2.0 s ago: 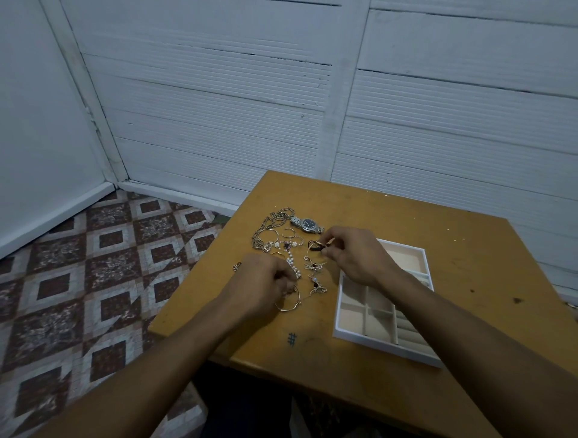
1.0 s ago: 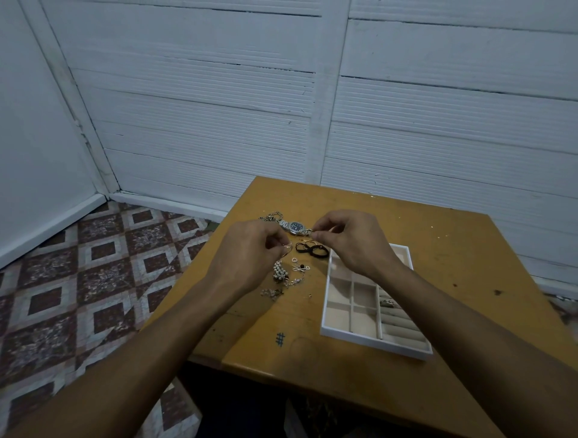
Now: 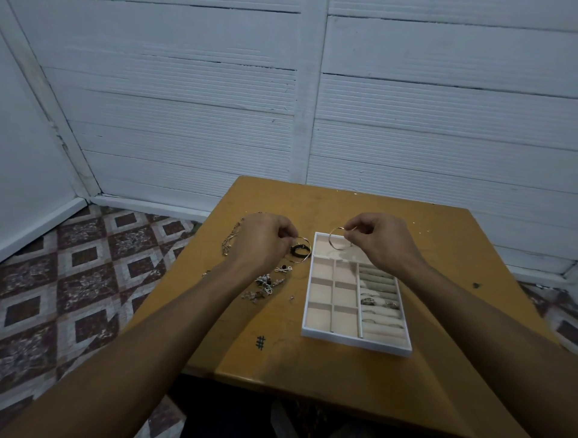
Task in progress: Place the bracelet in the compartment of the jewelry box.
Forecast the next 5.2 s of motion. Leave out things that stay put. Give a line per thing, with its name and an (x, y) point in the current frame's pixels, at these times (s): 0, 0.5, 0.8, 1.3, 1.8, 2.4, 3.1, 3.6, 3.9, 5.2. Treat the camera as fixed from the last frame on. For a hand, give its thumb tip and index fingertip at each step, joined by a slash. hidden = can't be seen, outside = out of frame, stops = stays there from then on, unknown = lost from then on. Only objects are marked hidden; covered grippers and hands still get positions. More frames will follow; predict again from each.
thin gold hoop bracelet: (300, 249) (343, 249) (351, 252) (356, 252) (375, 255) (378, 261) stops
thin gold hoop bracelet: (340, 238) (380, 255) (377, 260) stops
left hand: (292, 238)/(296, 236) (335, 234)/(341, 237) (346, 236)/(351, 237) (351, 238)/(357, 239) (366, 242)/(372, 244) (369, 247)/(373, 249) (371, 249)/(373, 245) (278, 249)/(278, 235) (257, 263)/(253, 248) (255, 267)/(247, 263)
right hand: (346, 230)/(343, 228) (385, 245)/(381, 246) (383, 250)/(378, 252) (388, 253)/(381, 257) (406, 247)/(397, 245) (412, 255)/(406, 249) (409, 259)/(404, 248) (349, 254)/(346, 235) (305, 248)/(302, 235) (246, 235)/(247, 234)

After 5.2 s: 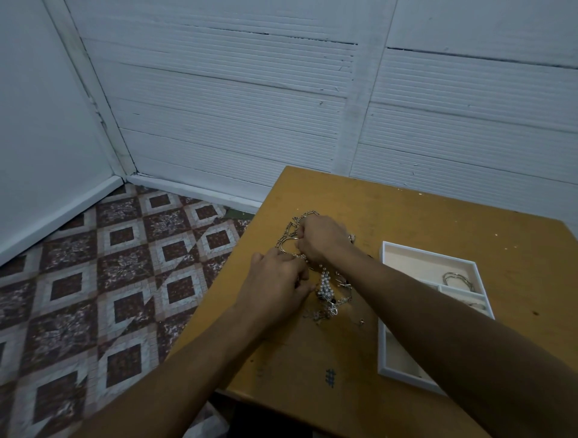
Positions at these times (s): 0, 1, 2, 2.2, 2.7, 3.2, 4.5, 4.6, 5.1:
thin metal hoop bracelet: hidden (307, 275) (314, 271) (336, 269) (385, 275) (393, 276) (459, 278) stops
thin silver hoop bracelet: (289, 246) (313, 240) (346, 235) (368, 238) (439, 255) (460, 276) (460, 282) stops
left hand: (318, 281)/(307, 275) (312, 284)/(309, 258) (313, 262)/(315, 258) (332, 260)/(335, 255) (382, 263)/(387, 263) (394, 264)/(395, 260) (443, 265)/(448, 265) (441, 266)/(445, 265) (440, 264)/(440, 260)
right hand: (301, 239)/(302, 236) (321, 226)/(319, 226) (349, 222)/(347, 222) (377, 224)/(372, 225) (453, 243)/(445, 244) (465, 261)/(460, 265) (516, 277)/(505, 276) (523, 281)/(511, 279) (524, 285)/(509, 285)

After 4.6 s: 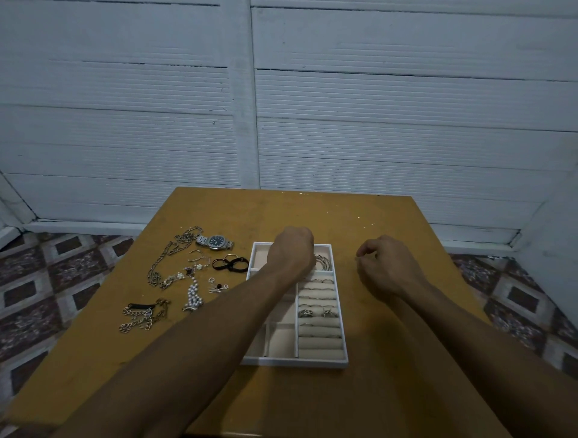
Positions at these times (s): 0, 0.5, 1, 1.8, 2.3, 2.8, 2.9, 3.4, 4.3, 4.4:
small gold hoop: (230, 257) (230, 257) (230, 257) (230, 257) (230, 257) hidden hidden hidden (243, 247) (250, 244)
left hand: (302, 253)/(307, 252) (302, 252)/(305, 248) (306, 247)/(304, 246) (184, 249)/(183, 239) (192, 256)/(189, 244) (197, 258)/(194, 250) (197, 259)/(193, 250) (190, 256)/(191, 254) (201, 250)/(202, 250) (205, 252)/(206, 252)
right hand: (362, 252)/(357, 253) (363, 255)/(357, 257) (349, 256)/(346, 253) (237, 242)/(236, 237) (233, 246)/(235, 248) (235, 249)/(235, 253) (233, 250)/(237, 253) (226, 242)/(230, 239) (248, 233)/(245, 237) (254, 232)/(250, 235)

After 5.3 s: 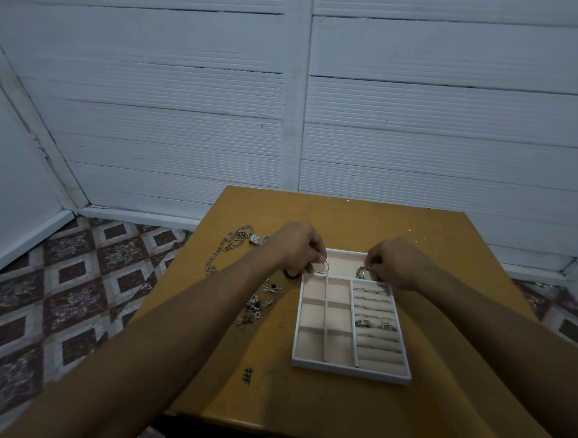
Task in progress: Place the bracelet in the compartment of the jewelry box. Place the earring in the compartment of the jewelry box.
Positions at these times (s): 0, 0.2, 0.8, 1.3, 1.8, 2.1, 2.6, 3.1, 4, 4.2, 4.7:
small gold hoop: (320, 266) (329, 268) (364, 267) (373, 271) (376, 273) (378, 274) hidden hidden hidden hidden hidden
left hand: (322, 259)/(323, 261) (332, 260)/(332, 261) (359, 257)/(359, 259) (368, 260)/(369, 263) (369, 266)/(371, 270) (377, 265)/(375, 257) (281, 270)/(283, 264) (228, 292)/(227, 286) (246, 273)/(245, 258) (247, 273)/(245, 261) (242, 268)/(242, 265)
right hand: (377, 265)/(367, 266) (377, 265)/(368, 267) (394, 254)/(386, 254) (418, 267)/(410, 260) (423, 274)/(415, 266) (417, 274)/(411, 266) (350, 280)/(347, 252) (288, 291)/(284, 283) (258, 258)/(249, 251) (260, 259)/(252, 254) (267, 259)/(258, 259)

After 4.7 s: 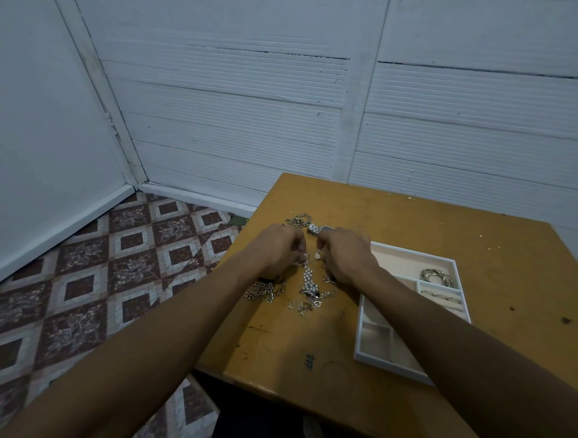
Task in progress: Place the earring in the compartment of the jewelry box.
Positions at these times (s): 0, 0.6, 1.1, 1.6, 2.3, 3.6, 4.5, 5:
pearl drop earring: (318, 256) (326, 258) (333, 260) (326, 266) hidden (328, 280) (400, 290) (397, 291)
pearl drop earring: (301, 258) (295, 256) (292, 259) (289, 262) (289, 262) (299, 262) (357, 282) (369, 285)
pearl bead strand with dark stone: (309, 278) (305, 271) (300, 273) (300, 265) (300, 270) (307, 283) stops
left hand: (302, 256)/(303, 252) (300, 243)/(302, 241) (298, 245)/(299, 241) (306, 243)/(308, 238) (308, 238)/(309, 232) (303, 250)/(302, 244) (357, 270)/(363, 266) (366, 271)/(371, 271)
right hand: (328, 250)/(319, 248) (338, 243)/(326, 242) (347, 245)/(334, 245) (341, 252)/(327, 252) (307, 272)/(305, 266) (337, 275)/(331, 275) (411, 281)/(403, 281) (412, 288)/(397, 289)

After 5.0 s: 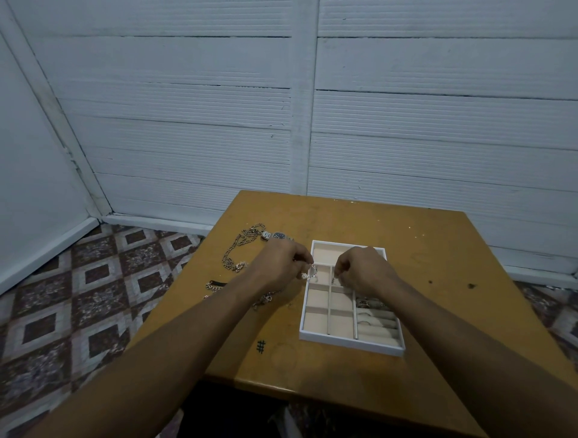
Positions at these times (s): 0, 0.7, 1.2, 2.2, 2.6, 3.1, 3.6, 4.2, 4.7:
pearl drop earring: (309, 275) (343, 278) (346, 282) (342, 282) stops
pearl bead strand with dark stone: (260, 282) (260, 282) (260, 282) (260, 282) (260, 282) (258, 281) (271, 269) (298, 267) (314, 257)
left hand: (306, 264)/(311, 263) (339, 266)/(344, 268) (344, 270)/(348, 272) (265, 266)/(265, 266) (231, 281)/(233, 280) (246, 288)/(248, 281) (260, 272)/(259, 251) (291, 254)/(307, 263) (294, 261)/(305, 266)
right hand: (347, 274)/(335, 277) (382, 267)/(371, 267) (386, 269)/(375, 269) (302, 271)/(293, 267) (258, 282)/(265, 281) (266, 275)/(266, 278) (265, 245)/(266, 251) (291, 229)/(293, 233) (322, 259)/(322, 256)

